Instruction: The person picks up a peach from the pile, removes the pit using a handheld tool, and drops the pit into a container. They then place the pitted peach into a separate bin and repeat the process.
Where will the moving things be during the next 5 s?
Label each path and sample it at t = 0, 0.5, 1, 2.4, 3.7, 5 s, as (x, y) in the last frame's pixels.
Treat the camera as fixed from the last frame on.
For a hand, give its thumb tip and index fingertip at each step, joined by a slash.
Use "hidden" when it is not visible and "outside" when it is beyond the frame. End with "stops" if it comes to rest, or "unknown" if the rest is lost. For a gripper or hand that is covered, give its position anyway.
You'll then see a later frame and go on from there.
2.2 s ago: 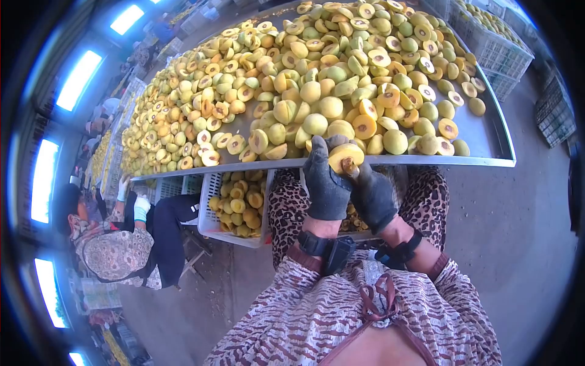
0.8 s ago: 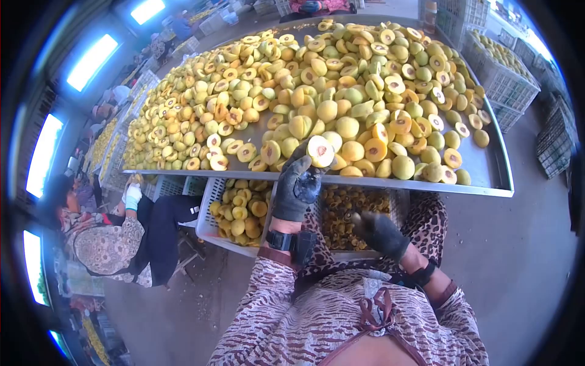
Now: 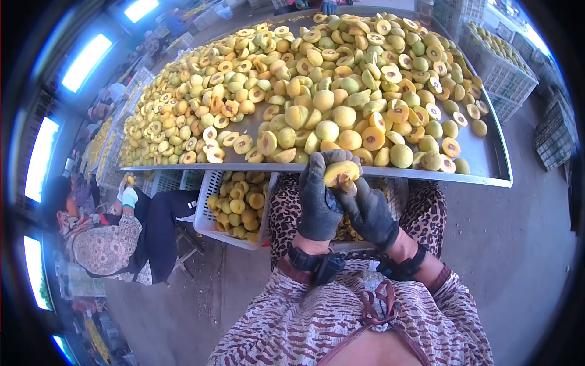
metal pitting tool: (348, 186) (342, 205) (336, 220) (384, 178) hidden (374, 204)
pale yellow peach half: (341, 173) (316, 227) (265, 200) hidden hidden hidden
yellow peach half: (350, 140) (350, 140) (350, 140) (377, 169) hidden hidden
orange-yellow peach half: (373, 138) (373, 138) (373, 138) (373, 138) (373, 138) (376, 190)
left hand: (314, 160)/(340, 157) (283, 184)/(305, 212) (232, 176)/(255, 182) (360, 161)/(374, 149) (246, 182)/(242, 181) (362, 158)/(378, 177)
right hand: (341, 198)/(346, 181) (322, 242)/(314, 232) (339, 234)/(340, 234) (379, 187)/(382, 183) (368, 217)/(373, 217) (359, 212)/(357, 206)

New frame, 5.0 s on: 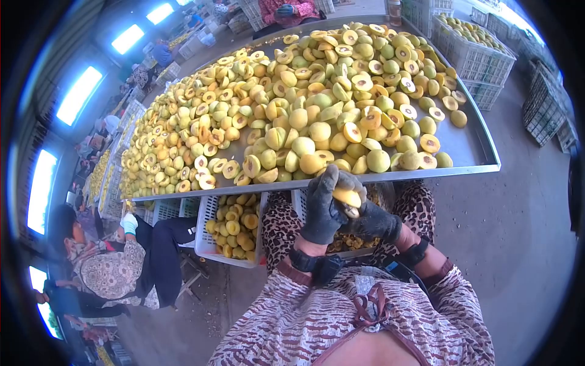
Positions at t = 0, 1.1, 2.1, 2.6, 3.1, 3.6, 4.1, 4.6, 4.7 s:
metal pitting tool: (350, 210) (338, 183) (347, 205) (322, 253) (361, 206) (386, 182) (371, 182) (371, 206) (371, 216)
yellow peach half: hidden (324, 173) (347, 184) (303, 204) hidden hidden hidden hidden hidden
orange-yellow peach half: (353, 132) (353, 132) (353, 132) (353, 132) (353, 132) (360, 127) (369, 168) (379, 182) (319, 187)
left hand: (327, 169)/(346, 184) (308, 169)/(323, 154) (335, 161)/(350, 175) (277, 182)/(300, 194) (349, 127)/(335, 125) (357, 121)/(344, 111) (348, 160)/(353, 156) (346, 157)/(368, 172) (289, 168)/(314, 178)
right hand: (336, 220)/(335, 214) (332, 194)/(334, 190) (330, 215)/(327, 209) (321, 260)/(316, 250) (356, 216)/(361, 214) (378, 191)/(376, 183) (366, 187)/(365, 187) (363, 224)/(356, 222) (362, 236)/(361, 244)

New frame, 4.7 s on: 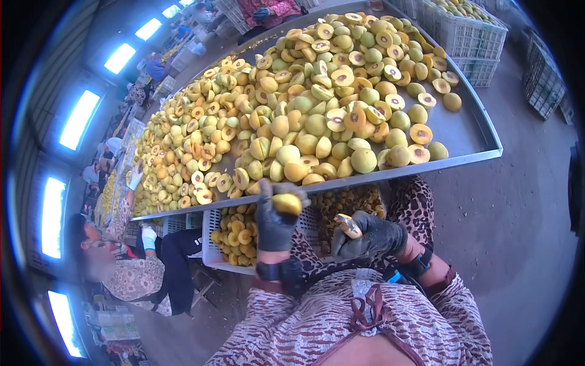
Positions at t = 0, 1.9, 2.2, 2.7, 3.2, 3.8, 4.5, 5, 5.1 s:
metal pitting tool: (349, 226) (332, 195) (334, 192) (330, 204) (328, 221) (338, 231) (318, 204) (328, 209) (329, 208)
greenish-yellow peach half: hidden (324, 182) (320, 186) (314, 194) (315, 214) hidden hidden hidden hidden
golden peach half: (295, 170) (295, 170) (295, 170) (295, 170) (295, 170) (295, 170) (300, 203) (314, 200) (315, 201)
left hand: (263, 184)/(290, 191) (312, 172)/(317, 171) (303, 179)/(311, 177) (295, 174)/(309, 183) (294, 190)/(310, 202) (232, 202)/(232, 200) (280, 198)/(293, 187) (291, 192)/(310, 185) (292, 192)/(310, 188)
right hand: (339, 247)/(341, 255) (323, 199)/(322, 197) (324, 196)/(319, 196) (321, 217)/(318, 207) (316, 232)/(310, 224) (342, 234)/(349, 233) (314, 219)/(318, 216) (317, 223)/(318, 224) (318, 223)/(320, 226)

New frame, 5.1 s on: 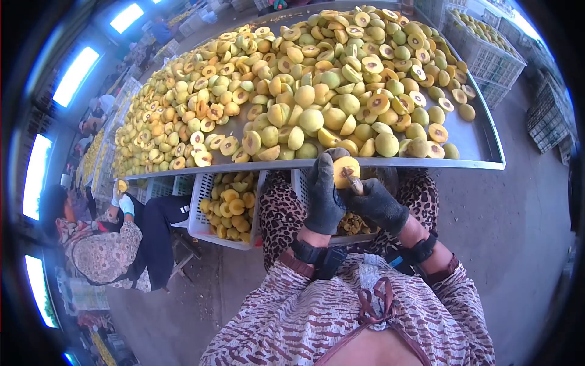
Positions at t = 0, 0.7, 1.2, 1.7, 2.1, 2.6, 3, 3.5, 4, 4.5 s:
metal pitting tool: (355, 183) (346, 208) (320, 194) (311, 180) (325, 181) (323, 218) (327, 191) (307, 176) (327, 177) (332, 176)
golden peach half: (346, 172) (246, 188) hidden hidden hidden hidden hidden hidden hidden hidden
yellow peach half: (252, 143) (252, 143) (245, 146) (292, 173) (311, 166) (291, 198) hidden hidden hidden hidden
pale yellow peach half: (229, 145) (229, 145) (229, 145) (229, 145) (229, 145) (229, 145) (249, 153) (279, 165) (307, 166) (306, 169)
left hand: (324, 158)/(342, 158) (225, 175)/(236, 174) (253, 146)/(243, 137) (267, 168)/(288, 156) (280, 151)/(307, 151) (265, 172)/(290, 182) (248, 153)/(233, 154) (262, 161)/(278, 150) (288, 161)/(308, 151) (285, 162)/(315, 149)
right hand: (342, 197)/(342, 201) (345, 218)/(349, 214) (317, 205)/(319, 203) (308, 190)/(313, 189) (317, 187)/(315, 183) (320, 234)/(315, 233) (327, 202)/(329, 203) (304, 186)/(307, 189) (317, 186)/(312, 166) (331, 188)/(338, 183)

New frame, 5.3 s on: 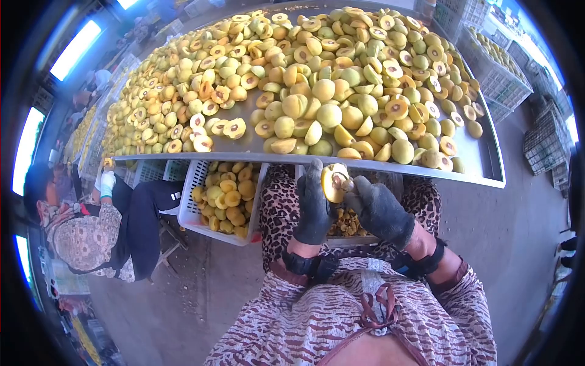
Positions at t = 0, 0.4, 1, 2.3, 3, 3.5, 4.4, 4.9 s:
metal pitting tool: (346, 185) (361, 189) (365, 191) (419, 180) (356, 211) (353, 207) (364, 179) (349, 200)
pale yellow peach half: (335, 182) (350, 184) (358, 187) (448, 169) (365, 205) (299, 159) (231, 206) hidden
left hand: (332, 173)/(336, 168) (326, 166)/(350, 167) (333, 165)/(357, 167) (441, 146)/(435, 153) (346, 166)/(367, 184) (258, 133)/(295, 127) (225, 200)/(228, 194) (249, 227)/(241, 215)
right hand: (348, 197)/(355, 192) (360, 200)/(367, 197) (368, 201)/(376, 195) (418, 186)/(410, 190) (352, 223)/(337, 226) (346, 222)/(343, 222) (356, 196)/(358, 198) (343, 211)/(348, 210)

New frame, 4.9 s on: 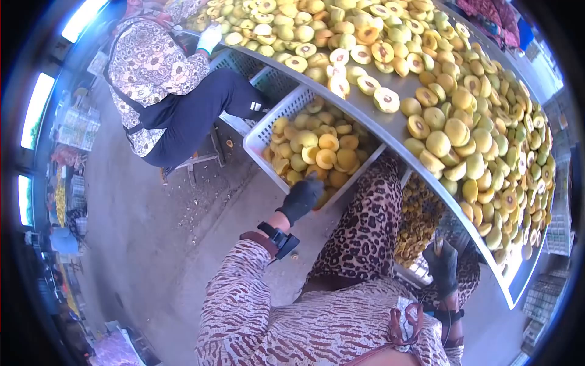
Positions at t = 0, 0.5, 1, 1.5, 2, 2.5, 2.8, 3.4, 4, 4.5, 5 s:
metal pitting tool: (439, 245) (440, 246) (442, 235) (462, 228) (452, 221) (448, 219) (469, 216) (467, 233) (470, 233) (463, 240) (461, 241)
ragged yellow peach half: (387, 101) (387, 101) (387, 101) (405, 103) (455, 215) (460, 215) (485, 210) (482, 228) (480, 232) (482, 239) (484, 239)
left hand: (321, 196)/(319, 179) (310, 136)/(302, 122) (376, 84)/(366, 79) (396, 97)/(398, 94) (440, 192)/(454, 185) (443, 186)/(457, 190) (470, 208)/(478, 186) (472, 209)/(482, 195) (470, 206)/(480, 205) (474, 213)/(481, 217) (478, 205)/(482, 218)
right hand: (427, 251)/(432, 253) (433, 248)/(439, 250) (431, 240)/(438, 237) (455, 237)/(454, 231) (445, 230)/(441, 234) (436, 229)/(446, 229) (471, 217)/(454, 214) (463, 239)/(460, 241) (466, 240)/(463, 242) (459, 250)/(454, 245) (460, 249)/(452, 241)

